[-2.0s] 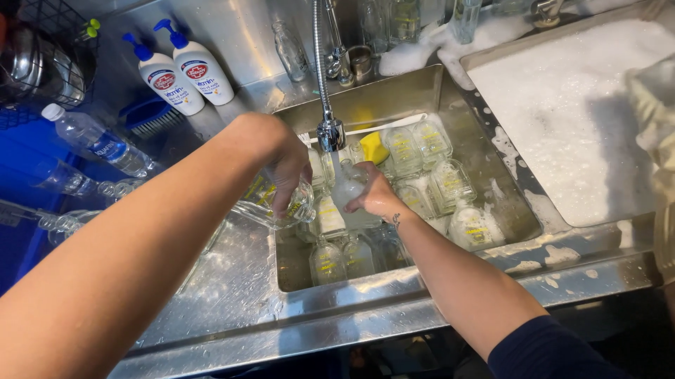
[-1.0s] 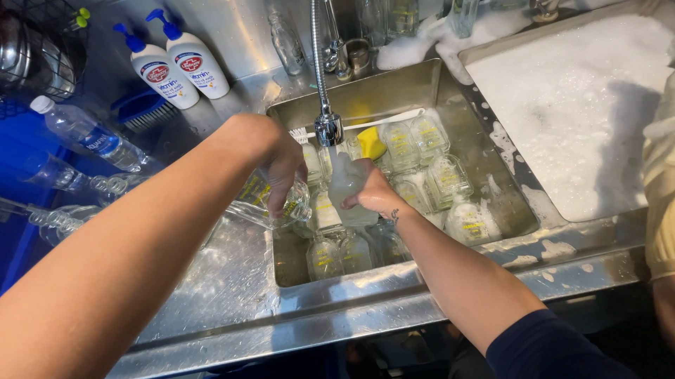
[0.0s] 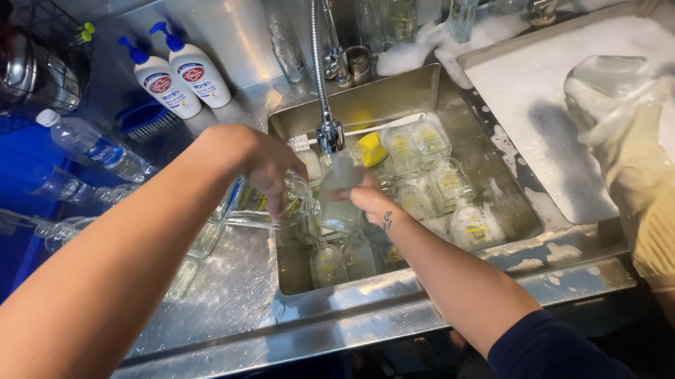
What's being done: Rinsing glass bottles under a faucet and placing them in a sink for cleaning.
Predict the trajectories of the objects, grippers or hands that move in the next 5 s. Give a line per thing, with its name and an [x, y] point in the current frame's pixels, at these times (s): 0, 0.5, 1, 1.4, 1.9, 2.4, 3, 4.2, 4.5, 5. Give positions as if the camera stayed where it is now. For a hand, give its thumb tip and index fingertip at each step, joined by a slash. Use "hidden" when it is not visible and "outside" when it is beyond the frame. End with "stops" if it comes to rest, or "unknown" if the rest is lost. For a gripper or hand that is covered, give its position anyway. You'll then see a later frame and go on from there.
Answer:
pair of clear glass bottles with yellow print: [266, 202] [294, 202] [348, 196] [345, 196] [341, 197] [342, 200] [345, 200] [336, 187] [337, 191] [337, 185]
pair of clear glass bottles with yellow print: [341, 197] [379, 164] [418, 119] [430, 110] [449, 106] [420, 114] [443, 100] [445, 65] [434, 92] [417, 107]
left hand: [281, 214]/[308, 176] [303, 194]/[288, 160] [366, 205]/[342, 174] [362, 206]/[336, 178] [352, 205]/[333, 175] [353, 204]/[336, 175] [355, 204]/[338, 175] [351, 196]/[325, 172] stops
right hand: [323, 199]/[345, 175] [391, 139]/[381, 149] [449, 113]/[424, 130] [467, 107]/[430, 121] [483, 107]/[459, 112] [457, 119]/[434, 108] [478, 104]/[457, 98] [492, 57]/[430, 65] [478, 89]/[414, 107] [460, 107]/[412, 125]

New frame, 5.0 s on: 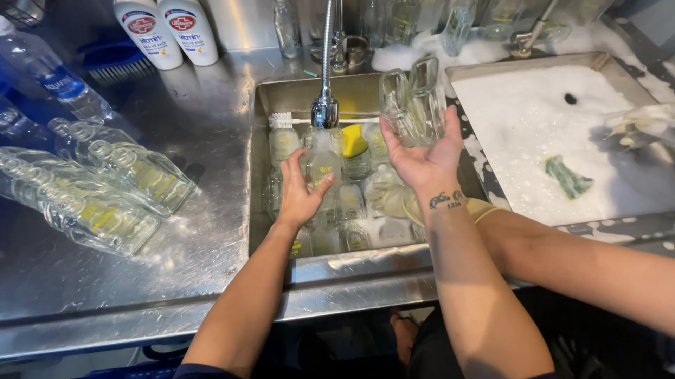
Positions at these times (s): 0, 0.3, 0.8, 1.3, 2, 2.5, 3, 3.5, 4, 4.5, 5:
pair of clear glass bottles with yellow print: [323, 165] [323, 164] [320, 168] [321, 168] [322, 167] [322, 166] [324, 176] [294, 188] [283, 174] [271, 193] [270, 177]
pair of clear glass bottles with yellow print: [412, 103] [419, 105] [425, 112] [422, 126] [424, 126] [427, 125] [423, 127] [410, 137] [424, 138] [350, 176] [334, 186]
left hand: [334, 177]/[308, 151] [333, 177]/[308, 149] [332, 179]/[305, 151] [336, 185]/[312, 155] [336, 185]/[314, 156] [336, 183]/[313, 155] [346, 200]/[356, 171] [312, 211]/[327, 201] [304, 201]/[306, 191] [272, 221]/[289, 203] [272, 201]/[286, 187]
right hand: [452, 109]/[404, 120] [460, 106]/[410, 121] [467, 111]/[416, 133] [463, 120]/[417, 145] [463, 125]/[421, 143] [468, 124]/[425, 144] [461, 117]/[419, 143] [433, 118]/[418, 142] [443, 122]/[435, 145] [340, 190]/[352, 150] [326, 204]/[331, 153]

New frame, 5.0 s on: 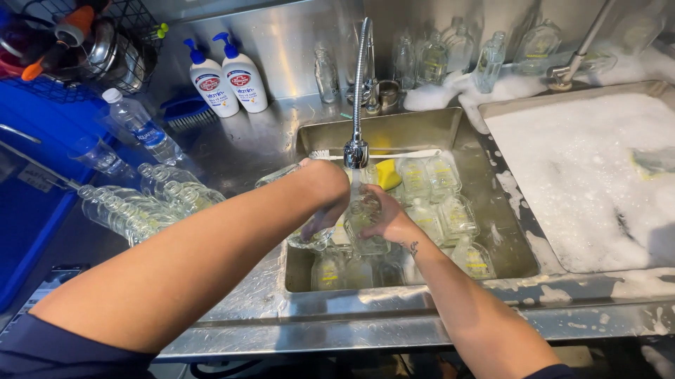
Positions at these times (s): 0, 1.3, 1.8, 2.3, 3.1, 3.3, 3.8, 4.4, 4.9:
pair of clear glass bottles with yellow print: [304, 211] [310, 201] [311, 202] [315, 216] [318, 225] [311, 223] [320, 223] [238, 238] [207, 263]
left hand: [305, 232]/[318, 220] [311, 220]/[330, 208] [321, 221]/[337, 205] [324, 229]/[358, 212] [312, 242]/[335, 224] [321, 245]/[329, 230] [322, 240]/[344, 209] [261, 240]/[211, 223] [233, 266]/[171, 244]

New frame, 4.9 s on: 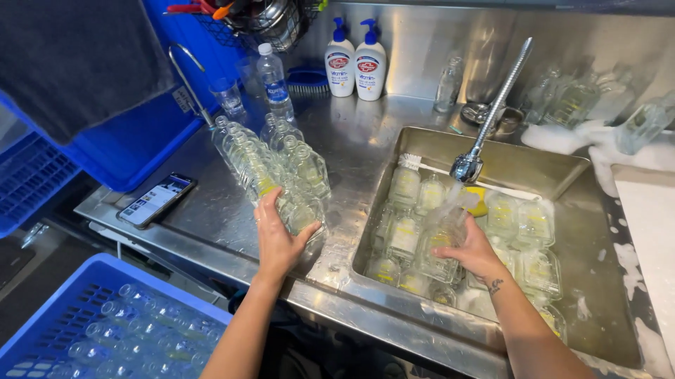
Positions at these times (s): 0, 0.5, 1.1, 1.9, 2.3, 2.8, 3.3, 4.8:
pair of clear glass bottles with yellow print: [443, 240] [452, 236] [453, 235] [453, 228] [450, 251] [458, 229] [456, 231] [449, 214]
left hand: [320, 228]/[280, 188] [314, 208]/[284, 205] [556, 281]/[544, 194] [582, 221]/[554, 102] [582, 228]/[545, 89] [479, 249]/[448, 200] [475, 242]/[444, 204] [468, 234]/[442, 192]
right hand: [433, 255]/[454, 214] [438, 247]/[464, 203] [443, 245]/[468, 200] [439, 247]/[469, 206] [441, 234]/[475, 193] [449, 230]/[480, 198] [463, 206]/[478, 199] [547, 327]/[557, 327]

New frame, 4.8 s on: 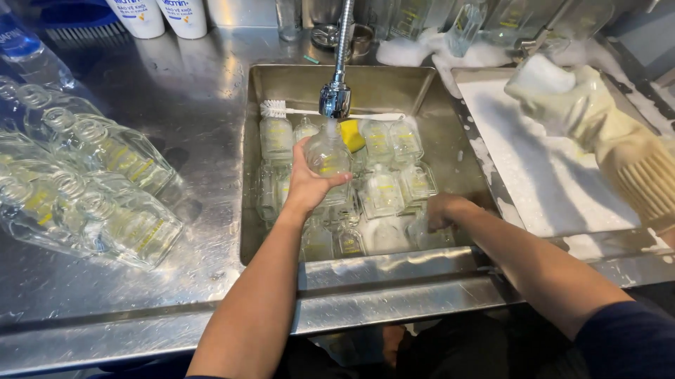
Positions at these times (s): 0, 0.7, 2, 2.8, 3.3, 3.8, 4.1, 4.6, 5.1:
pair of clear glass bottles with yellow print: [429, 228] [423, 231] [400, 151] [427, 132] [422, 134] [411, 137] [411, 137] [423, 134] [431, 133]
left hand: [352, 178]/[314, 140] [354, 176]/[315, 139] [342, 180]/[302, 142] [337, 181]/[302, 143] [340, 182]/[305, 142] [345, 179]/[307, 142] [349, 180]/[313, 142] [346, 188]/[314, 144] [350, 195]/[318, 148]
right hand: [429, 231]/[435, 227] [410, 235]/[411, 218] [379, 164]/[394, 127] [394, 125]/[417, 109] [412, 117]/[404, 115] [413, 117]/[399, 113] [413, 119]/[397, 116] [420, 115]/[403, 113] [408, 115]/[405, 116]

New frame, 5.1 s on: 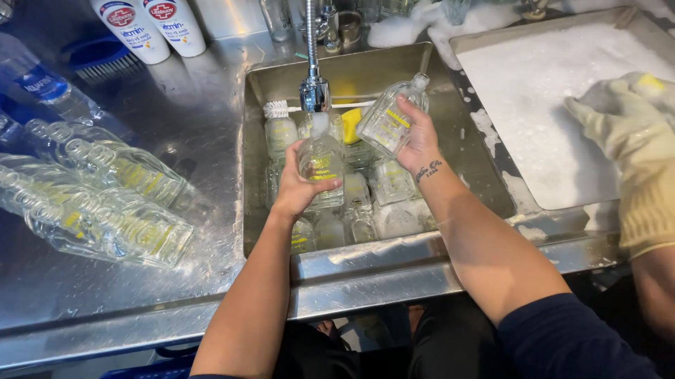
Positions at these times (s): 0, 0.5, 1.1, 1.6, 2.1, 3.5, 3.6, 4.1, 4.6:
pair of clear glass bottles with yellow print: [321, 163] [321, 149] [284, 174] [237, 169] [227, 154] [227, 113] [227, 111] [225, 99] [227, 74]
pair of clear glass bottles with yellow print: [392, 116] [397, 116] [371, 140] [333, 172] [335, 173] [334, 179] [334, 180] [332, 178] [331, 175]
left hand: [342, 184]/[309, 142] [343, 172]/[306, 132] [310, 194]/[324, 173] [268, 193]/[293, 172] [272, 175]/[292, 160] [275, 156]/[276, 140] [274, 151]/[277, 140] [285, 164]/[282, 138] [287, 158]/[295, 121]
right hand: [393, 97]/[394, 98] [393, 100]/[397, 96] [351, 150]/[374, 107] [325, 190]/[330, 142] [328, 185]/[330, 138] [325, 186]/[327, 143] [324, 185]/[324, 145] [323, 184]/[323, 144] [323, 184]/[325, 136]

